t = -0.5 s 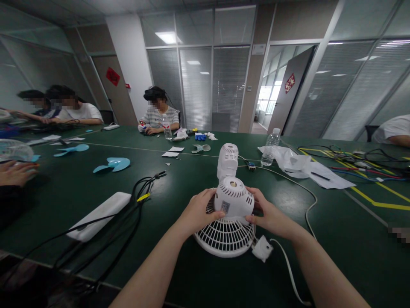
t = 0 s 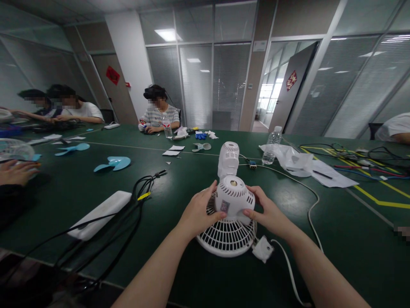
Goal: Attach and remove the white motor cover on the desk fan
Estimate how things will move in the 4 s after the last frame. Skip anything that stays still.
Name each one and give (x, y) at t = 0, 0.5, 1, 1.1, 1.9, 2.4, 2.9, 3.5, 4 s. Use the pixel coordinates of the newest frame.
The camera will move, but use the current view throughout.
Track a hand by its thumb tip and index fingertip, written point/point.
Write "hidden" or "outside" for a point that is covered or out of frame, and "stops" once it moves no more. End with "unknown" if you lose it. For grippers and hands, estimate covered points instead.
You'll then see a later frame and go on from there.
white desk fan head with grille and motor: (226, 231) (226, 232) (226, 233) (227, 232) (226, 232) (222, 218) (225, 219) stops
left hand: (222, 212)/(217, 182) (225, 214)/(224, 189) (223, 218)/(216, 184) (222, 215)/(216, 184) (222, 212)/(217, 186) (221, 210)/(218, 207) (225, 224)/(217, 200) (222, 217)/(217, 187) (222, 216)/(218, 187)
right hand: (243, 209)/(243, 189) (243, 212)/(243, 191) (242, 216)/(241, 187) (242, 215)/(241, 187) (242, 216)/(241, 187) (237, 207)/(243, 183) (248, 198)/(246, 187) (242, 200)/(247, 180) (237, 213)/(244, 180)

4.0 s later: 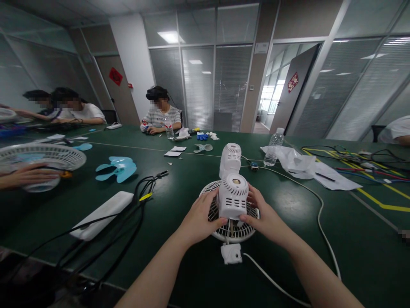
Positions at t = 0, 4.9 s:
white desk fan head with grille and motor: (229, 219) (282, 231)
white motor cover with label: (234, 196) (312, 187)
left hand: (225, 218)/(221, 189) (219, 214)/(218, 199)
right hand: (240, 215)/(247, 181) (291, 242)/(299, 217)

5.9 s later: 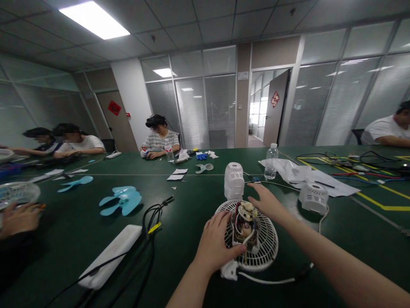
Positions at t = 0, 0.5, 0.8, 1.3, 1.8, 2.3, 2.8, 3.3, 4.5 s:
white vented motor cover: (234, 175) (233, 175) (235, 172) (233, 175) (234, 171) (233, 175) (233, 176) (245, 165) (254, 215)
right hand: (250, 196)/(247, 184) (232, 183)/(233, 166) (234, 178)/(236, 161) (232, 184)/(233, 166) (232, 179)/(234, 161) (231, 185)/(236, 164) (231, 186)/(242, 164) (240, 175)/(257, 159) (254, 238)/(267, 198)

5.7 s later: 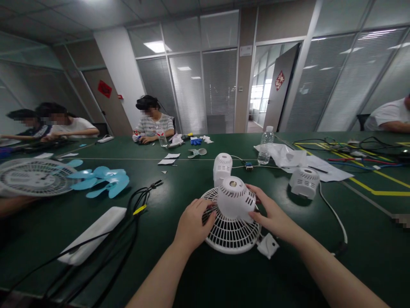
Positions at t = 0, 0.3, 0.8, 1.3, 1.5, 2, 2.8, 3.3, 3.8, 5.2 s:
left hand: (213, 212)/(215, 206) (214, 213)/(217, 205) (215, 215)/(220, 197) stops

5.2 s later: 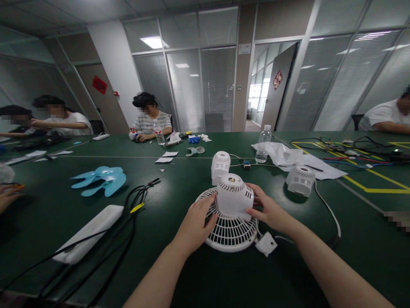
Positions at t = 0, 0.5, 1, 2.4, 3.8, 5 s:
right hand: (246, 209)/(243, 185) (245, 208)/(243, 184) (246, 207)/(244, 183) (246, 210)/(244, 185) (250, 219)/(244, 188) (247, 222)/(244, 197)

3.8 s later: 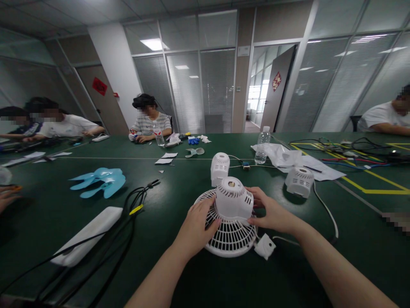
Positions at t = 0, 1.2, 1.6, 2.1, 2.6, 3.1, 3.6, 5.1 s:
white vented motor cover: (234, 198) (233, 201) (233, 200) (228, 211) (227, 211) (223, 207) (226, 202) (223, 199)
left hand: (218, 219)/(216, 197) (220, 215)/(217, 195) (220, 216)/(214, 211) (221, 223)/(216, 206) (233, 240)/(215, 197) (226, 231)/(212, 192) (220, 222)/(212, 192) (217, 216)/(210, 190)
right hand: (249, 220)/(243, 190) (246, 223)/(243, 198) (243, 224)/(241, 195) (262, 224)/(245, 212) (247, 203)/(241, 190) (241, 216)/(237, 206) (249, 209)/(247, 210) (239, 210)/(235, 187)

